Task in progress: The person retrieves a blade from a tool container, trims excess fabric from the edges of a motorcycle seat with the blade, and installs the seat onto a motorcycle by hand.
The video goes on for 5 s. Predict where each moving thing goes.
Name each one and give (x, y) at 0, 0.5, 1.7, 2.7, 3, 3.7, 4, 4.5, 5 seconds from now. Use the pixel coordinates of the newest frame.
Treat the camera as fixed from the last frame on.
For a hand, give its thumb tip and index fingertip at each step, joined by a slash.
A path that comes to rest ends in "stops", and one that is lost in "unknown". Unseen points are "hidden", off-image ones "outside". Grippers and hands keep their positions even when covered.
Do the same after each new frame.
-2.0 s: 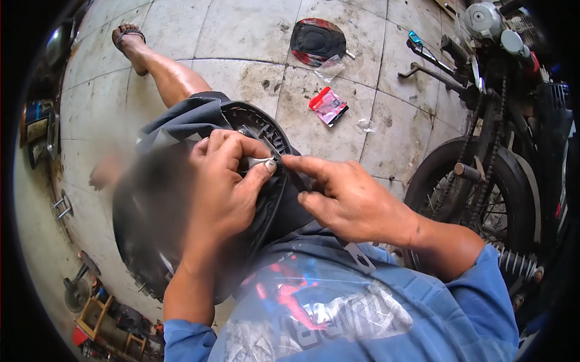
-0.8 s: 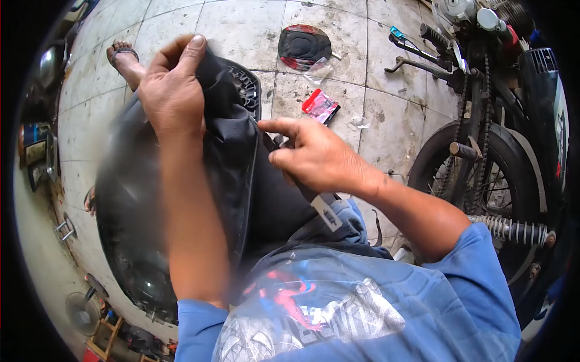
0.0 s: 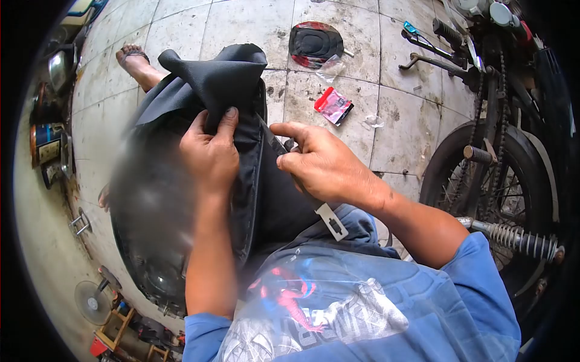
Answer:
black motorcycle seat: (177, 199) (175, 204) (177, 191) (175, 179) (178, 178) (175, 183) (174, 185) (172, 183) (182, 201)
blade with black taped handle: (292, 167) (293, 178) (287, 186) (281, 185) (283, 188) (281, 194) (280, 212) (270, 225) (314, 187)
dark gray excess fabric strip: (213, 86) (213, 87) (210, 64) (195, 57) (207, 52) (205, 70) (199, 79) (182, 94) (168, 116)
left hand: (233, 108)/(228, 106) (235, 109)/(233, 105) (219, 67)/(215, 62) (194, 33)/(201, 34) (245, 99)/(223, 107) (218, 97)/(212, 78) (203, 90)/(201, 73) (160, 79)/(168, 78) (175, 173)/(156, 172)
right hand: (285, 159)/(278, 126) (285, 166)/(272, 136) (279, 180)/(275, 147) (274, 181)/(262, 146) (271, 181)/(267, 145) (273, 187)/(267, 151) (272, 202)/(267, 161) (262, 228)/(266, 192) (300, 176)/(298, 143)

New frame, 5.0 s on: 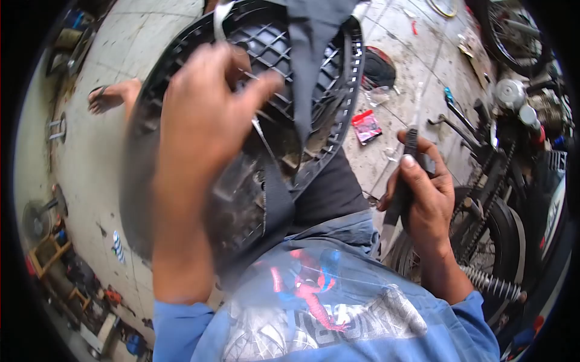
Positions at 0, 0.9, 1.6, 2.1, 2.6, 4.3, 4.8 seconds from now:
black motorcycle seat: (237, 136) (224, 129) (222, 133) (223, 132) (229, 137) hidden hidden
blade with black taped handle: (403, 172) (348, 136) (321, 153) (338, 135) (404, 50) hidden hidden
dark gray excess fabric strip: (313, 45) (300, 42) (294, 52) (295, 47) (85, 136) hidden hidden
left hand: (277, 99)/(242, 86) (256, 198)/(246, 185) (260, 189)/(252, 194) (245, 182)/(246, 195) (80, 302)/(77, 297) unknown
right hand: (405, 159)/(399, 136) (372, 136)/(353, 130) (339, 178)/(328, 164) (362, 139)/(343, 132) (405, 65)/(403, 52) unknown

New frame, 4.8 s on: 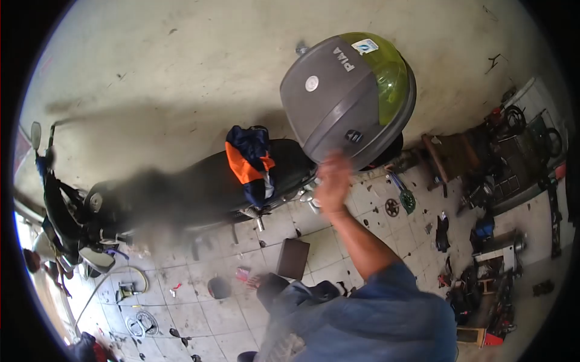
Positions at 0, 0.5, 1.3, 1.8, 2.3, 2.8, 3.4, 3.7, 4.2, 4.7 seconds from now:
black motorcycle seat: (246, 357) (207, 361) outside outside outside hidden hidden hidden hidden hidden
left hand: (206, 355)/outside outside outside outside outside unknown
right hand: (325, 167)/(331, 152) (426, 146)/(419, 148) (246, 168)/(250, 155) (178, 257)/(176, 252) (161, 335)/(161, 327) (73, 331)/(87, 340) unknown

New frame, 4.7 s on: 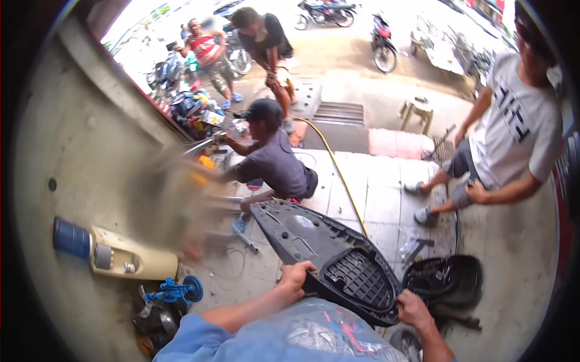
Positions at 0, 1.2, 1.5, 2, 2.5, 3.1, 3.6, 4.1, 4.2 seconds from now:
black motorcycle seat: (326, 258) (334, 98) (335, 65) (344, 42) (363, 36) (375, 36) (370, 49) (387, 44) (396, 41)
left hand: (312, 264)/(306, 265) (319, 98)/(316, 99) (313, 67)/(313, 68) (319, 43)/(322, 45) (340, 35)/(343, 38) (356, 39)/(358, 42) (354, 51)/(355, 54) (373, 43)/(375, 47) (383, 40)/(384, 43)
right hand: (397, 304)/(398, 302) (383, 139)/(385, 138) (376, 85)/(378, 88) (376, 51)/(376, 52) (380, 47)/(384, 49) (400, 42)/(401, 45) (389, 57)/(391, 59) (401, 52)/(403, 54) (409, 52)/(410, 54)

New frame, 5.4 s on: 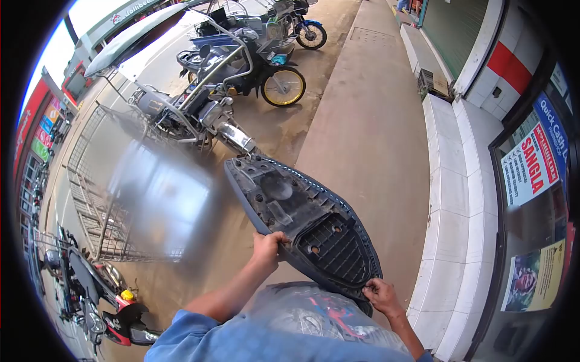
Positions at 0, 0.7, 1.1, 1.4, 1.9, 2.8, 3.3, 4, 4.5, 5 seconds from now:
black motorcycle seat: (304, 226) (357, 59) (353, 27) outside outside (239, 3) (226, 19) (210, 25) (222, 39) (218, 41)
left hand: (282, 239)/(279, 231) (352, 59)/(346, 60) (349, 24)/(346, 23) outside outside outside outside (219, 17)/(219, 18) (231, 26)/(236, 24) (228, 28)/(232, 27)
right hand: (364, 289)/(368, 287) (425, 82)/(423, 82) (410, 49)/(409, 49) (384, 24)/(384, 26) (349, 21)/(348, 23) (247, 26)/(246, 28) (225, 41)/(227, 41) (227, 52)/(223, 57) (225, 54)/(225, 56) (214, 43)/(214, 45)

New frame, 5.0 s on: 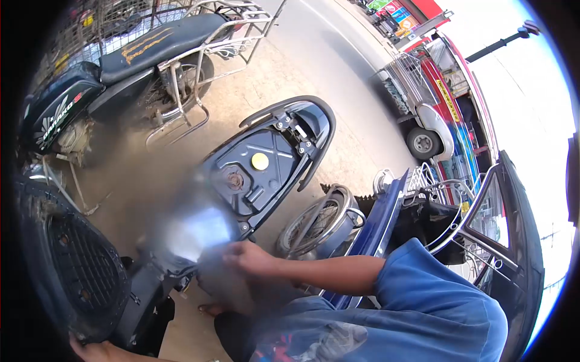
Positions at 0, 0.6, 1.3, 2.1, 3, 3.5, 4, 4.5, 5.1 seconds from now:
black motorcycle seat: (68, 262) hidden hidden hidden hidden hidden (104, 338) (119, 349) (116, 345)
right hand: (227, 259)/(225, 257) (281, 240)/(280, 239) (246, 255)/(249, 251) (276, 290)/(275, 285) (219, 283)/(218, 289) (159, 277)/(170, 301) (166, 270)/(176, 288) stops

